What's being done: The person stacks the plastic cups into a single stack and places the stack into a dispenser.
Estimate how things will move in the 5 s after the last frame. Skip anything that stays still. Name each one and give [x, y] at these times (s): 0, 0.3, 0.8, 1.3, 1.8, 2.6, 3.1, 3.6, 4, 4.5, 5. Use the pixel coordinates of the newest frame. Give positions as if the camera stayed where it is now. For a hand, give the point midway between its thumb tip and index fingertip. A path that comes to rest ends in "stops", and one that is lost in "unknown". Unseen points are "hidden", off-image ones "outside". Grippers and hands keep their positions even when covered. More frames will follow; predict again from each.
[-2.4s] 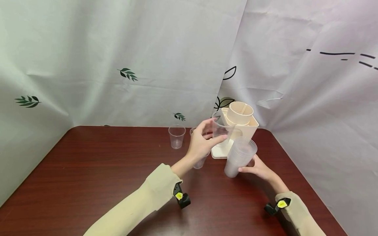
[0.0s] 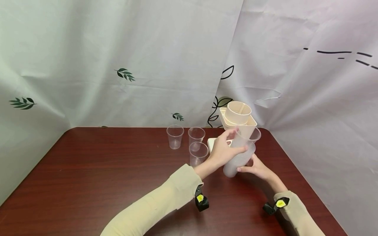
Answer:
clear plastic cup: [245, 140] [245, 143] [243, 148] [242, 150] [242, 150] [242, 150] hidden hidden hidden hidden hidden
left hand: [242, 138] [241, 141] [241, 141] [242, 142] [241, 142] [231, 139] [203, 127] [180, 126] [170, 128] [167, 130] [169, 132]

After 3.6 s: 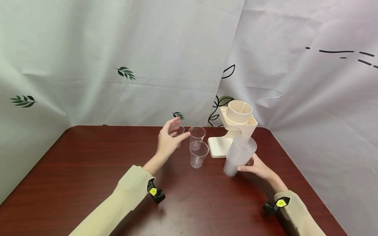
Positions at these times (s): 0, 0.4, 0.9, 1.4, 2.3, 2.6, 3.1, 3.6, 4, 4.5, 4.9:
clear plastic cup: [178, 135] [178, 135] [178, 135] [178, 135] [176, 136] [176, 136] [176, 136] [177, 131] [183, 125] [193, 122] [202, 122]
left hand: [181, 125] [171, 127] [168, 129] [170, 131] [173, 134] [172, 135] [172, 133] [173, 126] [180, 120] [192, 117] [200, 117]

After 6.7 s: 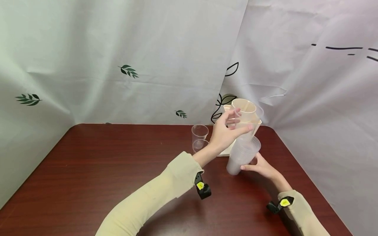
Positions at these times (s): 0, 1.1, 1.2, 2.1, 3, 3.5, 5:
clear plastic cup: [248, 121] [252, 130] [252, 131] [249, 142] [246, 148] [247, 148] hidden
left hand: [245, 117] [250, 127] [250, 129] [248, 138] [248, 139] [247, 139] [202, 133]

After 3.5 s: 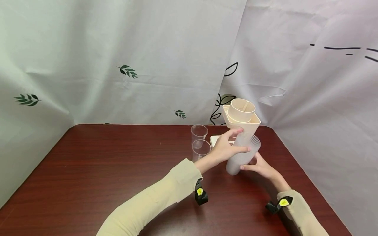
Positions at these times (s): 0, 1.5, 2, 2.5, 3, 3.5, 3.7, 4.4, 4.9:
clear plastic cup: [201, 150] [201, 150] [201, 150] [201, 150] [200, 153] [200, 153] [200, 153] [206, 151] [212, 146]
left hand: [246, 139] [201, 133] [191, 140] [196, 147] [198, 150] [199, 153] [199, 153] [205, 150] [211, 143]

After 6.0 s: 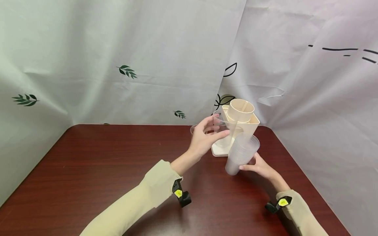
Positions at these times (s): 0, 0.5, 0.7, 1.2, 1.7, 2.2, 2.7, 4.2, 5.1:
clear plastic cup: [224, 130] [235, 123] [240, 122] [250, 124] [252, 130] [251, 138] [249, 142] [245, 147] hidden
left hand: [222, 123] [232, 118] [236, 117] [247, 121] [249, 127] [249, 135] [247, 138] [244, 138] [212, 123]

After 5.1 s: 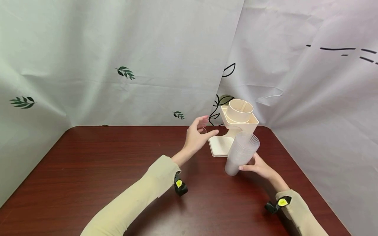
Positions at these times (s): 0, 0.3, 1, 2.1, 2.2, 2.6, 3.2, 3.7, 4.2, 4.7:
clear plastic cup: [199, 134] [199, 134] [199, 134] [198, 138] [198, 138] [200, 140] [206, 140] [212, 138] [218, 132] [226, 126]
left hand: [211, 123] [202, 122] [196, 128] [196, 136] [197, 136] [199, 137] [205, 136] [211, 133] [215, 128] [224, 121]

